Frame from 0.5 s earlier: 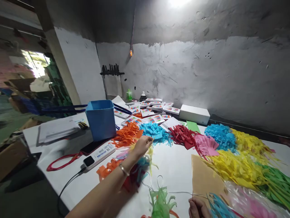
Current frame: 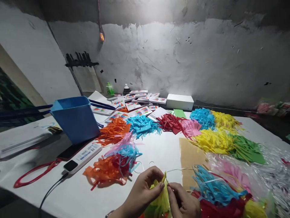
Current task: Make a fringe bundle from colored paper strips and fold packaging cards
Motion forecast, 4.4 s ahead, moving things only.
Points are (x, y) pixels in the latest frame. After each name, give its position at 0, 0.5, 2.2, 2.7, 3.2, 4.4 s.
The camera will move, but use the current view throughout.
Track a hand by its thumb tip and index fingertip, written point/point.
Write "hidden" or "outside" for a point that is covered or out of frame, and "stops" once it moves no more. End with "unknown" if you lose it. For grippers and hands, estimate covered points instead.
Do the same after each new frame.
yellow paper tassel: (159, 199) (160, 201) (150, 180) stops
pink paper tassel: (120, 145) (120, 145) (133, 140) (149, 195) (149, 197) (151, 189)
red paper tassel: (119, 163) (119, 163) (119, 163) (119, 163) (119, 163) (112, 162)
needle with white string: hidden (167, 184) hidden hidden (164, 181) (181, 171)
left hand: (167, 182)/(163, 182) (163, 185)/(161, 185) (144, 135)/(142, 135) (161, 185)/(157, 183) (160, 184)/(156, 184) (129, 174)/(131, 176)

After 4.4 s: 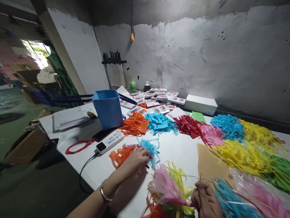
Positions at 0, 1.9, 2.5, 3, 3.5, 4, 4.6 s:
red paper tassel: (135, 151) (164, 205) (165, 197) (162, 205) stops
blue paper tassel: (151, 150) (151, 150) (151, 150) (161, 165) (167, 186) (168, 183) (158, 173)
needle with white string: (200, 179) hidden (198, 180) (183, 180) (176, 182) (176, 185) (177, 186)
left hand: (146, 165)/(147, 168) (176, 190)/(177, 191) (170, 176)/(174, 179) (165, 165)/(166, 162) (173, 181)/(174, 179) (172, 181)/(174, 181) (179, 196)/(178, 198)

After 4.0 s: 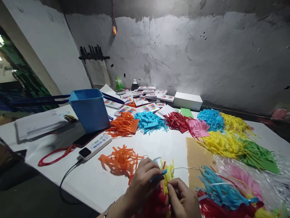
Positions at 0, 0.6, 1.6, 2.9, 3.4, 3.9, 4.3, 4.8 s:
yellow paper tassel: (168, 173) (168, 173) (168, 173) (168, 173) (168, 173) (168, 173) (168, 173) (171, 165)
blue paper tassel: (156, 177) (147, 170) (155, 177) (155, 177) (155, 177) (155, 177) (155, 177) (159, 167)
orange paper tassel: (121, 160) (121, 160) (129, 196) (149, 198) (149, 198) (155, 200) (154, 209) (146, 188)
needle with white string: (167, 179) (168, 179) hidden hidden hidden (167, 188) (165, 186) (147, 162)
left hand: (162, 176)/(164, 176) (170, 188)/(169, 191) (148, 180)/(149, 184) (160, 177)/(159, 186) (161, 181)/(160, 186) (164, 188)/(165, 194) (165, 188)/(169, 187) (139, 143)/(137, 148)
right hand: (167, 183)/(166, 193) (170, 178)/(167, 183) unknown

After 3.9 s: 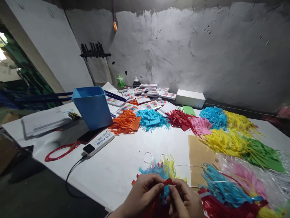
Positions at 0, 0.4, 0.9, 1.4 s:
red paper tassel: (136, 182) (136, 182) (160, 202) (223, 208)
blue paper tassel: (156, 171) (156, 171) (162, 164) hidden
orange paper tassel: (159, 197) (157, 204) (149, 184) (223, 182)
multicolored tassel bundle: (227, 193) (227, 193) (227, 193) (235, 192)
needle with white string: (169, 184) (167, 183) (149, 159) (114, 139)
left hand: (166, 184)/(168, 190) (167, 185)/(171, 183) (141, 140)/(139, 145) (108, 129)/(104, 135)
right hand: (171, 185)/(168, 180) (168, 186)/(164, 191) (174, 179)/(170, 182) (238, 167)/(229, 158)

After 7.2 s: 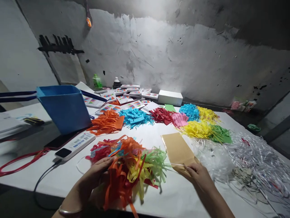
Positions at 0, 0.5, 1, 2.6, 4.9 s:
green paper tassel: hidden hidden (162, 213) (159, 206) hidden
yellow paper tassel: hidden hidden (149, 206) (169, 203) hidden
orange paper tassel: hidden hidden (129, 178) (130, 196) hidden
multicolored tassel bundle: hidden hidden (138, 184) (158, 199) outside
needle with white string: hidden hidden hidden (215, 189) outside
right hand: (185, 166)/(186, 173) (238, 162)/(237, 164) (174, 184)/(170, 182) (219, 175)/(218, 180) outside

